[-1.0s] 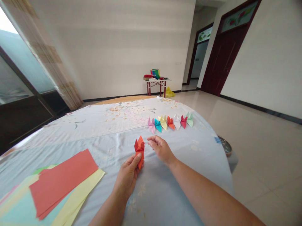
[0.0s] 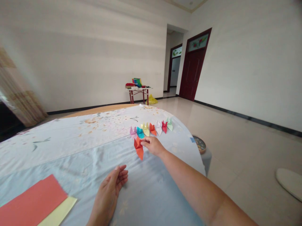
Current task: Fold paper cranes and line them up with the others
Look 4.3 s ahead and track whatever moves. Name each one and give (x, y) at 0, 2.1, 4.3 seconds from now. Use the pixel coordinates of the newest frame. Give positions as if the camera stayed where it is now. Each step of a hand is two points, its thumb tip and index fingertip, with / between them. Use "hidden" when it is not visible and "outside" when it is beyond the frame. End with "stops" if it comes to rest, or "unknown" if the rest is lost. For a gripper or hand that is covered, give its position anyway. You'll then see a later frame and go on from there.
red-orange paper crane: (139, 148) (175, 125) (175, 125)
left hand: (120, 168)/(125, 167) (129, 172)/(134, 176) outside

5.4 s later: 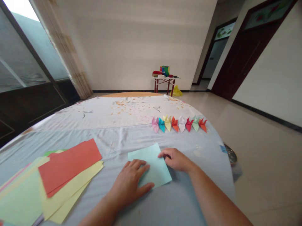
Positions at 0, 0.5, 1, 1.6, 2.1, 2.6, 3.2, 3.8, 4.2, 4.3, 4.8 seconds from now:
light blue paper sheet: (150, 166) (146, 164) (144, 167) (146, 163) (148, 159) stops
left hand: (150, 184)/(151, 167) (145, 202)/(148, 169) (133, 149)/(133, 143) (143, 180)/(145, 161) (135, 165)/(133, 161) (136, 171)/(138, 173) (136, 171)/(138, 174) (136, 171)/(138, 172) stops
right hand: (166, 158)/(158, 158) (162, 166)/(160, 165) (163, 169)/(160, 167) (163, 166)/(161, 165) (163, 160)/(168, 159) (162, 158)/(161, 147) stops

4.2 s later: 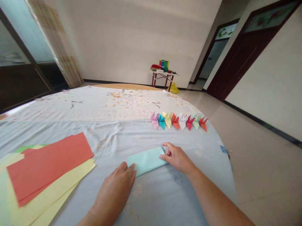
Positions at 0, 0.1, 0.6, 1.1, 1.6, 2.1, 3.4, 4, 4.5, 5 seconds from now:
light blue paper sheet: (146, 161) (146, 161) (146, 160) (146, 160) (143, 161) (144, 162) (149, 164) (150, 170) (147, 164) (145, 161)
left hand: (134, 171)/(135, 171) (134, 171)/(135, 171) (135, 171)/(135, 171) (136, 172)/(134, 171) (136, 172)/(134, 171) (140, 173)/(140, 165) (147, 186)/(146, 170) (145, 188)/(148, 173) (145, 187)/(147, 181) (145, 191)/(146, 170)
right hand: (162, 157)/(161, 146) (162, 156)/(161, 146) (161, 157)/(162, 147) (160, 153)/(160, 140) (153, 165)/(155, 148) (152, 161)/(154, 159) (160, 158)/(156, 151) (169, 168)/(156, 168) (160, 168)/(159, 167) (153, 159)/(152, 157)

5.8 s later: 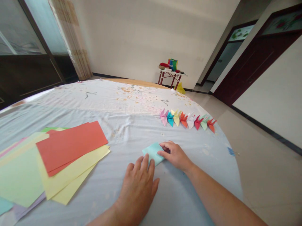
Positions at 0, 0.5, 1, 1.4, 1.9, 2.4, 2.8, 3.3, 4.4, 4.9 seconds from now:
left hand: (156, 178)/(154, 162) (156, 178)/(154, 163) (154, 162)/(152, 164) (152, 164)/(151, 161) (152, 164)/(151, 160) (153, 165)/(150, 160) (153, 163)/(150, 153) (152, 160)/(146, 146) (157, 172)/(159, 166) (160, 173)/(162, 162)
right hand: (158, 153)/(157, 148) (157, 153)/(157, 148) (158, 153)/(158, 143) (158, 153)/(160, 142) (157, 161)/(163, 139) (160, 159)/(163, 139) (165, 151)/(166, 140) (162, 154)/(160, 142) (172, 158)/(168, 159) (167, 157)/(166, 153)

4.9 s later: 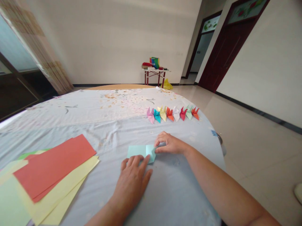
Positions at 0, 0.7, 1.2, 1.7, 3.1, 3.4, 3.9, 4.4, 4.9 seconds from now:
left hand: (150, 170)/(151, 159) (152, 171)/(151, 158) (153, 172)/(152, 159) (152, 172)/(152, 160) (150, 179)/(150, 163) (150, 177)/(148, 169) (149, 167)/(151, 161) (147, 163)/(147, 156) (137, 149)/(134, 148)
right hand: (156, 153)/(155, 150) (152, 149)/(154, 148) (151, 149)/(154, 148) (151, 149)/(153, 147) (153, 150)/(156, 135) (153, 151)/(155, 136) (151, 151)/(153, 146) (149, 147)/(146, 139) (149, 145)/(147, 137)

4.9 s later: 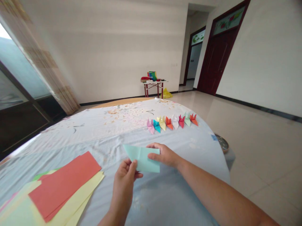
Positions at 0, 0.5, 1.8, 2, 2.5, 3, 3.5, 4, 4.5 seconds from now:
light blue paper sheet: (144, 159) (148, 165) (151, 166) (150, 167) (146, 164) stops
left hand: (138, 160)/(136, 160) (140, 168)/(139, 167) (146, 174)/(149, 175) (146, 177)/(150, 177) (145, 180)/(153, 169) (145, 184)/(154, 173) (145, 184)/(153, 174) (150, 188)/(153, 173) (149, 188)/(152, 172)
right hand: (149, 156)/(147, 148) (154, 161)/(150, 155) (162, 168)/(159, 164) (162, 170)/(160, 167) (153, 163)/(158, 160) (152, 163)/(158, 160) (151, 163)/(157, 160) (151, 166)/(153, 146) (161, 156)/(164, 139)

